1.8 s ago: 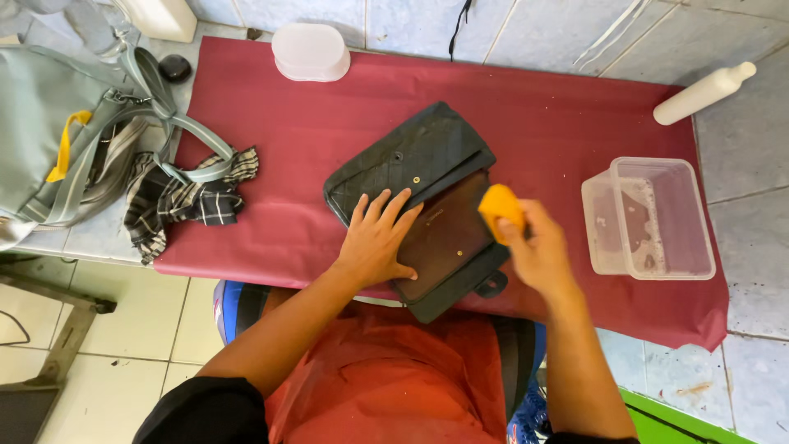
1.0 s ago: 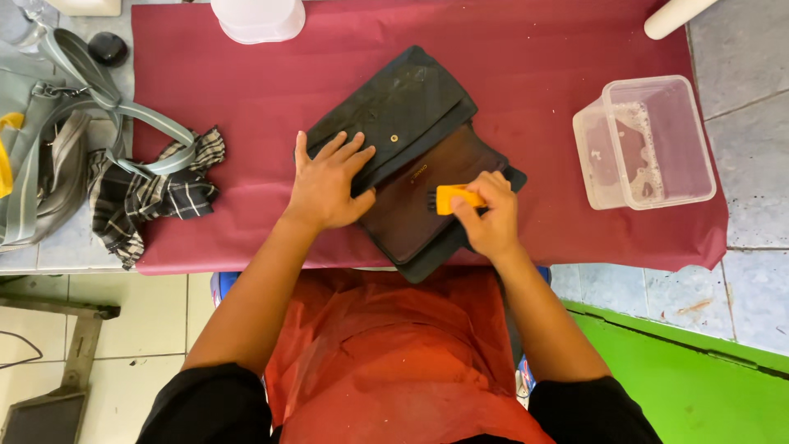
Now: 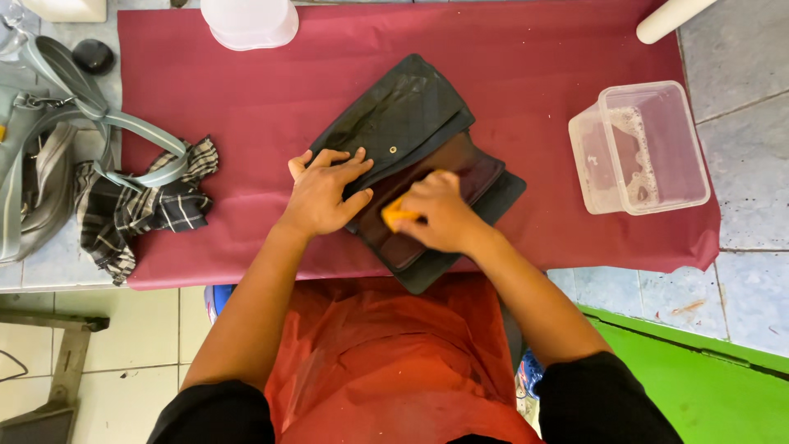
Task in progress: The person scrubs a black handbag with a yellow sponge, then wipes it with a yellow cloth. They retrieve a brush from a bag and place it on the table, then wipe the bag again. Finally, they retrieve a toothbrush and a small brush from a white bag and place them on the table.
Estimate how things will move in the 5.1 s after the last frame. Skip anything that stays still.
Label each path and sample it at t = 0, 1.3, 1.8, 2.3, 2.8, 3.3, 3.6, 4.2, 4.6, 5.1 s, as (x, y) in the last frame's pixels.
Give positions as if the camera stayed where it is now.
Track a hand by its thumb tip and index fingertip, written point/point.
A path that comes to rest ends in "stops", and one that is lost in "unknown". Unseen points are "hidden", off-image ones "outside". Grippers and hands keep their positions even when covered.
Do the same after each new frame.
yellow scrub brush: (406, 210) (388, 206) (428, 205) (406, 232) (448, 207) (427, 211) (434, 186) (443, 160) (444, 163) (437, 202)
left hand: (370, 201)/(372, 171) (371, 200)/(372, 174) (370, 201)/(373, 175) (373, 201)/(374, 174) (369, 195)/(373, 174) (368, 193)/(374, 174) (368, 193)/(373, 174) (368, 192)/(374, 173) (367, 191)/(373, 172) (356, 174)/(356, 152)
right hand: (394, 230)/(408, 221) (371, 226)/(389, 222) (404, 225)/(419, 222) (392, 251)/(406, 245) (433, 223)/(450, 219) (414, 234)/(429, 229) (416, 208)/(434, 204) (428, 178)/(447, 177) (430, 183)/(448, 181) (423, 215)/(441, 214)

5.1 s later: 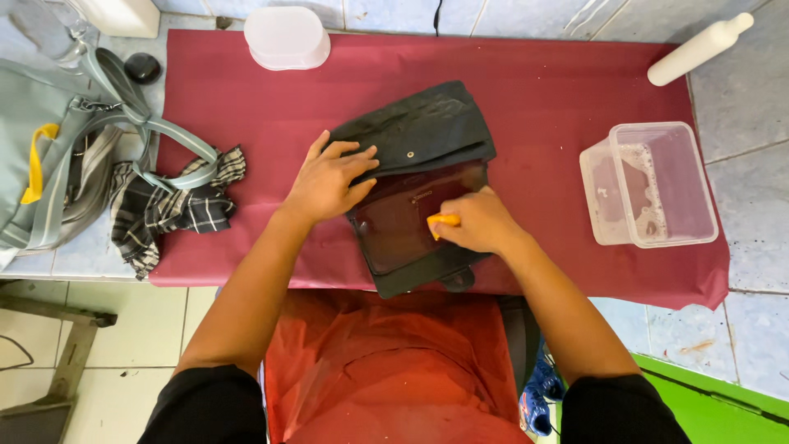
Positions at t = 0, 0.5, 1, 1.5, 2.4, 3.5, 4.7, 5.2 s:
yellow scrub brush: (449, 222) (461, 206) (440, 216) (378, 244) (451, 212) (460, 179) (388, 258) (460, 203)
left hand: (373, 190)/(375, 169) (410, 318)/(404, 266) (385, 293)/(395, 278) (389, 299)/(393, 285) (390, 297)/(392, 285) (390, 294)/(394, 288) (385, 297)/(394, 289) (386, 301)/(394, 290)
right hand: (435, 234)/(452, 234) (456, 228)/(467, 205) (433, 233)/(450, 225) (372, 262)/(387, 250) (444, 230)/(460, 223) (445, 189)/(467, 190) (381, 276)/(398, 262) (453, 220)/(473, 216)

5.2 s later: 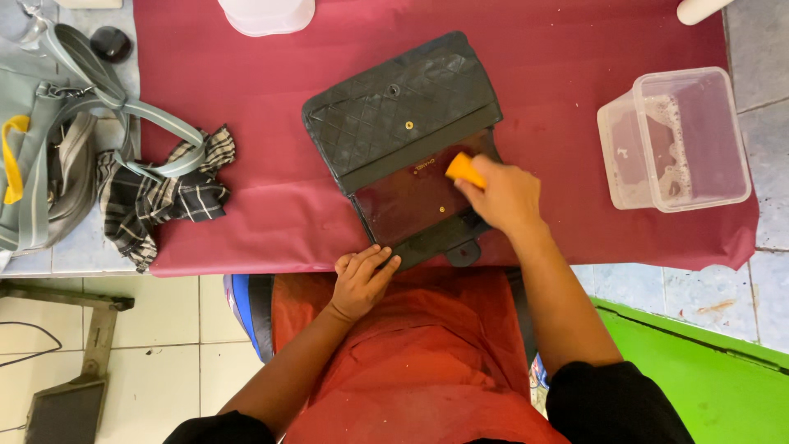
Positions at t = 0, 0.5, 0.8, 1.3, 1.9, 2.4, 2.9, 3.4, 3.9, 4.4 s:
yellow scrub brush: (467, 171) (437, 213) (491, 206) (474, 219) (453, 227) (452, 186) (374, 226) (396, 232) (445, 196) (393, 198)
left hand: (393, 278)/(402, 266) (393, 276)/(400, 266) (391, 274)/(399, 265) (391, 275)/(400, 265) (358, 187)/(351, 186) (342, 173)/(341, 178) (344, 165)/(343, 175) stops
right hand: (460, 191)/(482, 185) (425, 231)/(444, 221) (481, 225)/(503, 216) (458, 240)/(487, 230) (442, 248)/(468, 238) (443, 203)/(466, 204) (366, 245)/(386, 235) (385, 249)/(408, 243) (436, 212)/(455, 210) (393, 212)/(401, 209)

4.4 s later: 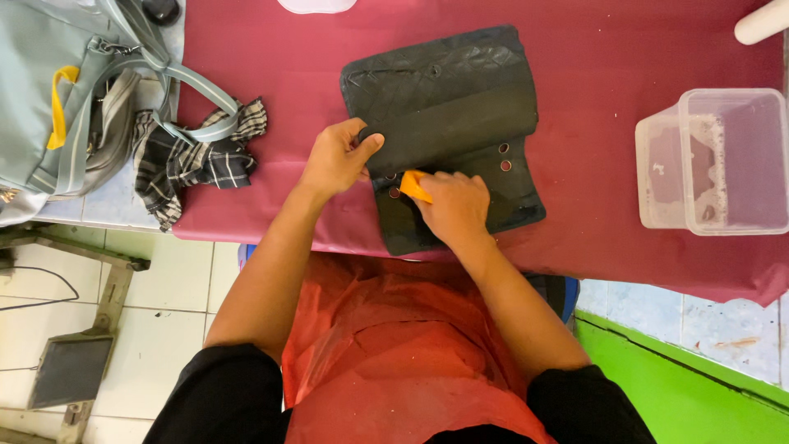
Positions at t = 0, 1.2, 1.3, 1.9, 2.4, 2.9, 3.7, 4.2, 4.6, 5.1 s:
yellow scrub brush: (418, 187) (404, 178) (381, 184) (451, 166) (509, 154) (518, 163) (496, 154) (481, 152) (507, 137) (467, 169)
left hand: (376, 145)/(372, 154) (381, 117)/(373, 124) (379, 117)/(371, 123) (375, 114)/(367, 125) (375, 116)/(367, 127) (376, 112)/(367, 124) (378, 117)/(369, 126) stops
right hand: (416, 202)/(425, 199) (405, 194)/(412, 197) (380, 196)/(389, 199) (441, 183)/(460, 184) (499, 170)/(518, 173) (506, 179)/(523, 181) (484, 171)/(500, 168) (473, 172)/(484, 167) (499, 154)/(515, 154) (458, 187)/(476, 187)

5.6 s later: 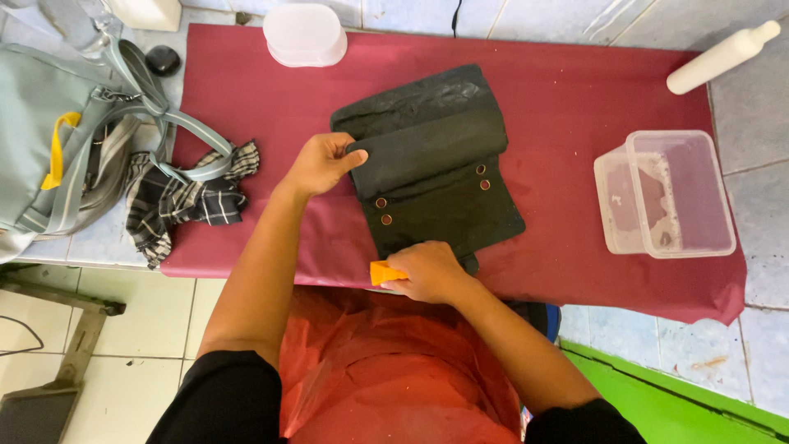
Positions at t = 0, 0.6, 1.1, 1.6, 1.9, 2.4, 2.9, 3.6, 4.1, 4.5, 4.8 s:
yellow scrub brush: (390, 273) (447, 196) (445, 205) (451, 214) (503, 171) (438, 210) (421, 237) (387, 263) (391, 218) (428, 199) (445, 189)
right hand: (385, 292)/(400, 282) (441, 215)/(458, 216) (436, 221)/(454, 224) (442, 231)/(459, 232) (494, 186)/(512, 194) (427, 226)/(447, 228) (411, 254)/(431, 252) (380, 280)/(398, 273) (381, 233)/(399, 230) (423, 219)/(430, 211) (446, 208)/(450, 198)

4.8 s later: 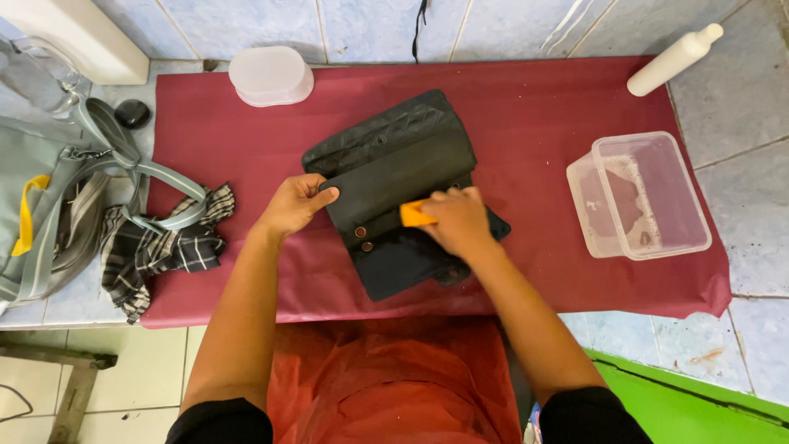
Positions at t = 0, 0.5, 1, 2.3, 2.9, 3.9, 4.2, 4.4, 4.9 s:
yellow scrub brush: (420, 213) (465, 186) (422, 257) (473, 224) (407, 244) (410, 222) (425, 218) (438, 201) (427, 259)
right hand: (422, 233)/(425, 222) (460, 206)/(466, 198) (414, 276)/(434, 272) (465, 240)/(480, 236) (397, 262)/(416, 257) (403, 239)/(417, 233) (418, 236)/(429, 230) (429, 218)/(439, 210) (417, 275)/(438, 275)

